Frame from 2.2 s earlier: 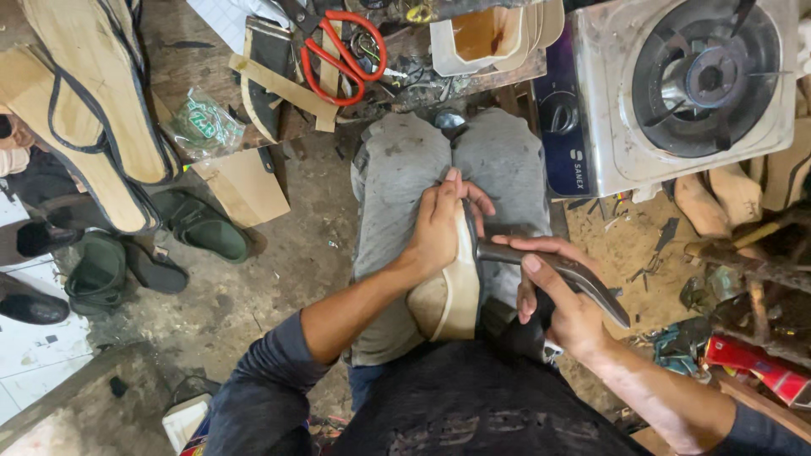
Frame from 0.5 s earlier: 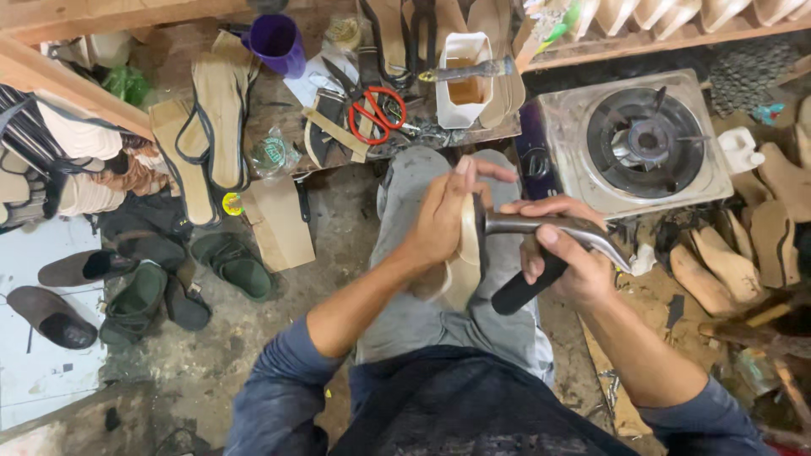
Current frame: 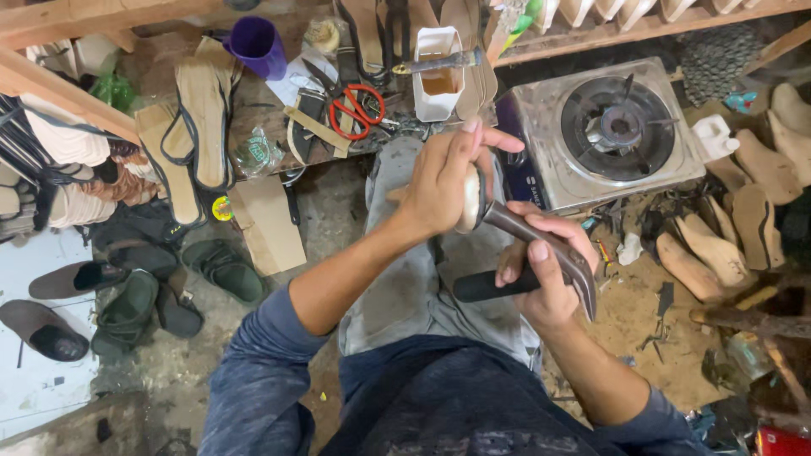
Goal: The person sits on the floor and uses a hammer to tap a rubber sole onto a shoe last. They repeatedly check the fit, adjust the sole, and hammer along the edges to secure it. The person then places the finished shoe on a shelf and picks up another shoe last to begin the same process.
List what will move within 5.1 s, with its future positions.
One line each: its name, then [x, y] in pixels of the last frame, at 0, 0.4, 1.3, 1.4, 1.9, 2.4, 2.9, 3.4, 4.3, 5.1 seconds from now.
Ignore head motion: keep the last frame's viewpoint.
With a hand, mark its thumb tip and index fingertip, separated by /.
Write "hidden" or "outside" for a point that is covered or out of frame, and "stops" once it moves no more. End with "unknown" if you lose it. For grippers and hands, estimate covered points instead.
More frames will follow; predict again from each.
cream shoe with black rubber sole on a wooden last: [466, 200] [442, 216] [435, 226] [428, 226] [425, 225] [427, 222] [440, 240] [446, 246] [447, 248] [453, 258]
cobbler's hammer with black handle: [535, 251] [575, 271] [577, 284] [543, 286] [544, 294] [597, 249] [544, 315] [571, 348] [558, 339] [559, 312]
left hand: [468, 125]/[514, 151] [486, 163]/[514, 200] [487, 201]/[515, 223] [484, 198]/[513, 223] [491, 214]/[516, 237] [483, 215]/[518, 221] [443, 246]/[432, 226] [462, 253]/[451, 249] [464, 280]/[447, 261] [471, 295]/[460, 274]
right hand: [539, 248]/[533, 221] [541, 265]/[531, 241] [539, 277]/[529, 256] [528, 270]/[517, 248] [542, 285]/[528, 260] [536, 272]/[521, 251] [538, 316]/[523, 292] [546, 333]/[535, 317] [534, 316]/[522, 308] [527, 288]/[518, 288]

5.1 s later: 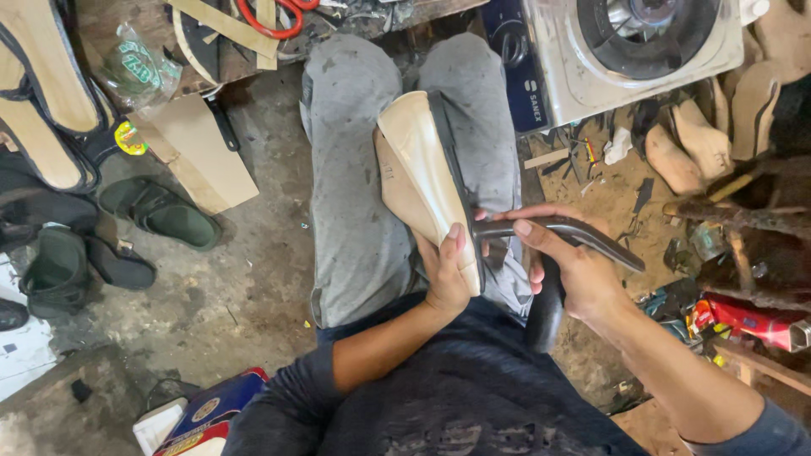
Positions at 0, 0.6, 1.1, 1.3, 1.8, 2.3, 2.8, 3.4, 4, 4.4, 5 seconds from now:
cream shoe with black rubber sole on a wooden last: [430, 184] [437, 196] [433, 215] [432, 226] [430, 225] [430, 221] [435, 230] [419, 205] [419, 107] outside outside
cobbler's hammer with black handle: [555, 251] [542, 207] [535, 197] [531, 222] [525, 224] [532, 215] [542, 203] [524, 169] [467, 283] stops
left hand: [453, 229]/[438, 200] [464, 241]/[446, 207] [445, 236]/[425, 198] [420, 192]/[400, 149] [428, 152]/[434, 137] [432, 158]/[440, 144] [439, 168]/[446, 153] [419, 130]/[429, 120] [451, 84]/[463, 48] [403, 104]/outside [373, 73]/outside
right hand: [520, 227]/[508, 222] [502, 176]/[495, 171] [521, 170]/[497, 164] [526, 205]/[507, 194] [505, 205]/[495, 193] [508, 188]/[497, 179] [509, 170]/[499, 160] [514, 150]/[500, 136] [471, 250]/[478, 184] outside outside

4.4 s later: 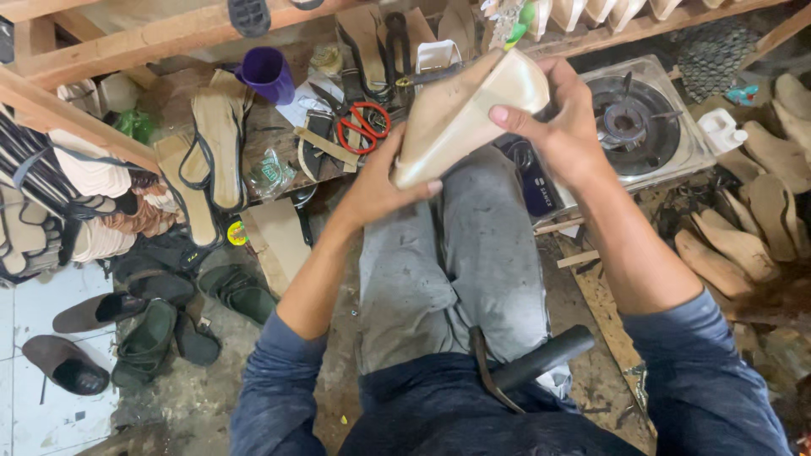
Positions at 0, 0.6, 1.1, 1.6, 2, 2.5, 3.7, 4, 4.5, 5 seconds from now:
cream shoe with black rubber sole on a wooden last: [466, 117] [450, 124] [437, 134] [435, 260] [455, 285] [455, 295] [462, 291] [461, 291] [458, 219] [467, 236]
cobbler's hammer with black handle: [509, 371] [509, 371] [509, 371] [521, 364] [566, 290] [542, 291] [563, 292] [565, 271] [552, 258] [560, 294]
left hand: [443, 190]/[423, 113] [422, 173]/[407, 112] [422, 169]/[413, 132] [422, 264]/[428, 231] [460, 232]/[459, 221] [464, 247]/[471, 239] [474, 261]/[483, 246] [474, 259]/[480, 246] [448, 207]/[458, 194] [471, 226]/[458, 227]
right hand: [492, 110]/[510, 69] [505, 91]/[490, 99] [467, 75]/[456, 74] [529, 391]/[488, 354] [541, 287]/[542, 274] [531, 261]/[519, 254] [536, 268]/[527, 257] [530, 251]/[520, 243] [558, 241]/[542, 220] [555, 278]/[539, 257]

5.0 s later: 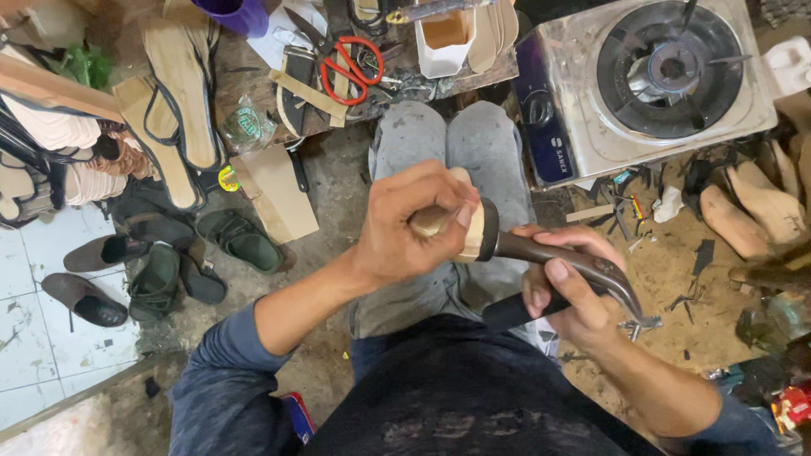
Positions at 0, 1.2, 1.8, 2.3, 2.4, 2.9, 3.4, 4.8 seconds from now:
cream shoe with black rubber sole on a wooden last: [461, 222] [444, 213] [461, 231] [460, 225] [461, 225] [465, 232] [468, 240] [464, 240]
cobbler's hammer with black handle: [561, 271] [569, 246] [574, 311] [560, 301] [559, 296] [563, 272] [551, 243] [554, 180]
left hand: [467, 210]/[451, 210] [450, 249]/[447, 240] [465, 254]/[477, 240] [464, 253]/[475, 235] [466, 255]/[473, 235] [468, 267]/[467, 246] [476, 269]/[475, 246] [470, 269]/[476, 246]
right hand: [556, 265]/[542, 239] [548, 255]/[531, 234] [546, 293]/[535, 284] [534, 280]/[530, 271] [533, 278]/[527, 270] [521, 263]/[520, 256] [532, 227]/[528, 219] [507, 169]/[506, 153]

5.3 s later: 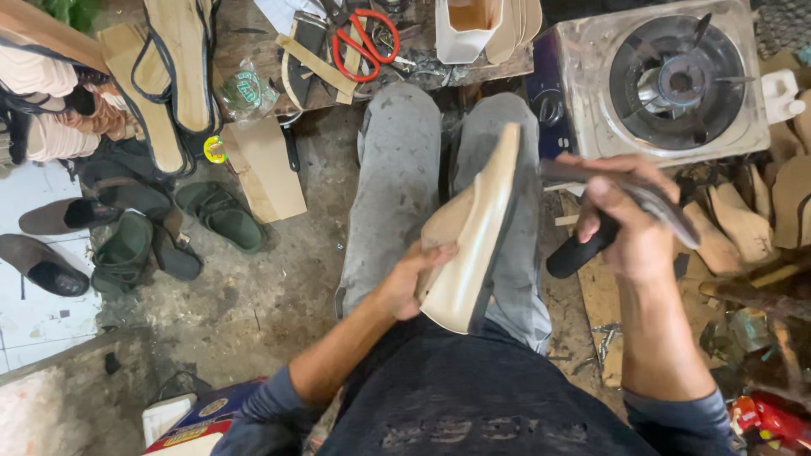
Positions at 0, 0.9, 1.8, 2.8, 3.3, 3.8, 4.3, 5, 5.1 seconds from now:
cream shoe with black rubber sole on a wooden last: [474, 234] [462, 143] [444, 134] [436, 120] [438, 120] [449, 120] [455, 120] [460, 125] [464, 123]
cobbler's hammer with black handle: [611, 205] [603, 164] [500, 141] [626, 178] [576, 155] [624, 235] [537, 182] [589, 228] [601, 284]
left hand: [452, 252]/[470, 229] [419, 122]/[396, 96] [414, 126]/[389, 103] [375, 114]/[352, 94] [382, 112]/[358, 90] [393, 109]/[368, 86] [405, 112]/[379, 87] [360, 105]/[383, 92] [363, 104]/[386, 90]
right hand: [585, 182]/[583, 167] [548, 176]/[549, 157] [463, 156]/[455, 136] [564, 189]/[560, 165] [549, 169]/[542, 179] [569, 211]/[570, 194] [502, 200]/[509, 172] [516, 232]/[510, 203] [518, 252]/[516, 211]

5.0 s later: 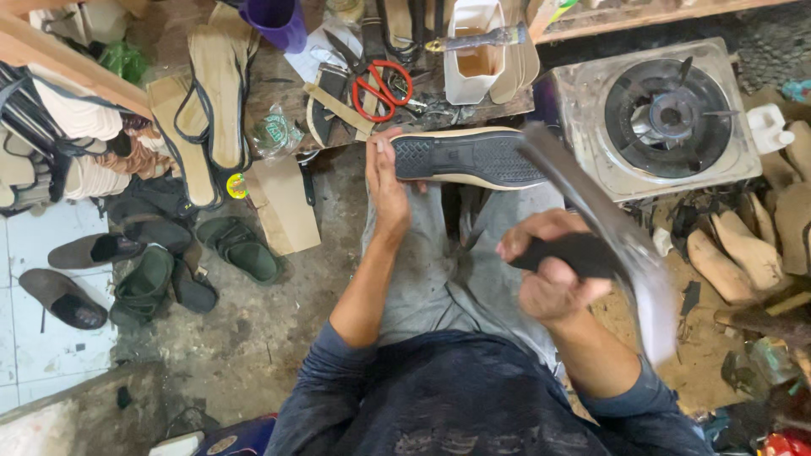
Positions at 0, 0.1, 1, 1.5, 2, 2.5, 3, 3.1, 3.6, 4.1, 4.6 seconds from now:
cream shoe with black rubber sole on a wooden last: [469, 160] [472, 158] [474, 163] [475, 167] [457, 174] [469, 185] [480, 190] [481, 197] [493, 215] [527, 172] [526, 171]
cobbler's hammer with black handle: [596, 243] [610, 294] [464, 208] [485, 248] [514, 343] stops
left hand: [376, 143]/[397, 132] [379, 143]/[400, 131] [372, 147]/[403, 136] [415, 161]/[403, 137] [458, 225]/[472, 181] [470, 225]/[472, 146] [480, 233]/[489, 156] [483, 236]/[489, 165] [506, 253]/[508, 191] [386, 191]/[392, 152] [384, 185]/[395, 144]
right hand: [527, 255]/[520, 228] [530, 273]/[526, 235] [454, 228]/[464, 204] [487, 266]/[488, 255] [541, 239]/[546, 216] [458, 232]/[491, 160] [470, 238]/[502, 169] [474, 245]/[502, 177] [483, 249]/[521, 188] [641, 192]/[611, 148] [658, 182]/[614, 145]

